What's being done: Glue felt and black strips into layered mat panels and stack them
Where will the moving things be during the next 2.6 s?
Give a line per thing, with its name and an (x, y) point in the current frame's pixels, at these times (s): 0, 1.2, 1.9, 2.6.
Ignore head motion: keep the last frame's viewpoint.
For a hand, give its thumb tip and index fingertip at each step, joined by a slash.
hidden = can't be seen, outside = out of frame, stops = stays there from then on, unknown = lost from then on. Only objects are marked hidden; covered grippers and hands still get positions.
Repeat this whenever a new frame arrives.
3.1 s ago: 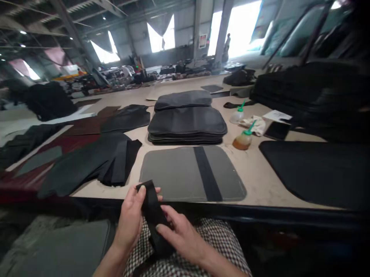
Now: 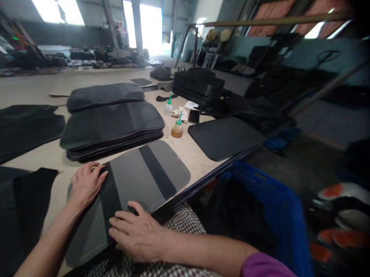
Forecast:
black fabric strip: (110, 202) (107, 186) stops
black lining sheet with printed lettering: (225, 137) (225, 137) (231, 136) (233, 136)
left hand: (106, 173)/(104, 168) (135, 194)/(139, 178) (145, 192)/(146, 179) (184, 164)/(178, 156)
right hand: (115, 247)/(113, 232) (189, 166)/(181, 165) (211, 143)/(210, 144) (216, 142)/(215, 143)

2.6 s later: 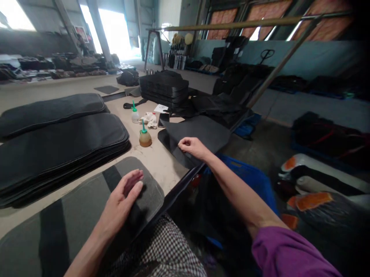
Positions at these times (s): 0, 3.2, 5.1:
black lining sheet with printed lettering: (198, 136) (83, 232) (107, 216)
left hand: (141, 182)/(140, 172) outside outside
right hand: (180, 146)/(180, 148) (144, 179)/(151, 177) unknown

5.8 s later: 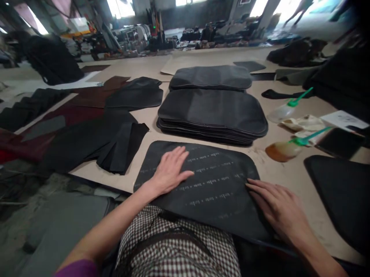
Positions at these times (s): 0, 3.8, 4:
black lining sheet with printed lettering: (202, 185) (204, 192) (216, 157)
left hand: (189, 171)/(187, 153) (145, 157)/(140, 149) (146, 126)/(144, 119)
right hand: (255, 196)/(247, 187) (322, 202)/(301, 177) (350, 136)/(332, 120)

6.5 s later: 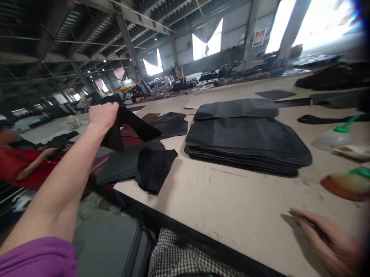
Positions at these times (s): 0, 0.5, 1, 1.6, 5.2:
plain black mat panel: (124, 127) (151, 194) (237, 232) (242, 219) (226, 204)
left hand: (114, 110)/(114, 109) (167, 131)/(165, 132) (199, 174)/(199, 168) (234, 229)/(238, 205) (181, 181)/(180, 172)

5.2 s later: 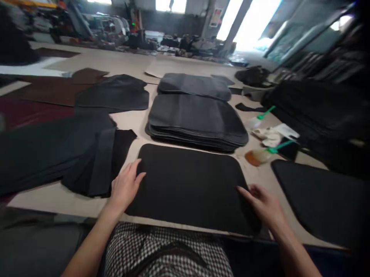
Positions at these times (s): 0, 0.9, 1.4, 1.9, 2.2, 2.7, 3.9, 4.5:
plain black mat panel: (188, 187) (197, 195) stops
amber glue bottle with green nozzle: (259, 156) (259, 156) (254, 160) (246, 167) (201, 172) (151, 195) (197, 156) (274, 177)
left hand: (142, 171)/(140, 160) (175, 198)/(183, 178) (180, 203)/(183, 178) (181, 208)/(181, 181) (190, 216)/(185, 187) (185, 211)/(181, 187) (187, 210)/(185, 188) (184, 207)/(186, 188)

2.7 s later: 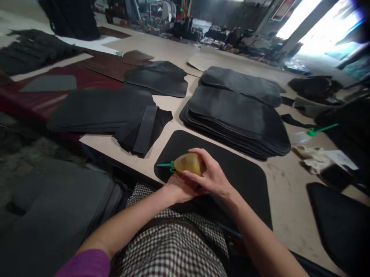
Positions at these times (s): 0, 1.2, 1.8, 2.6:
amber glue bottle with green nozzle: (188, 164) (233, 147) (314, 190) outside
right hand: (185, 173)/(190, 153) (228, 149)/(235, 140) (301, 188)/(321, 184) outside

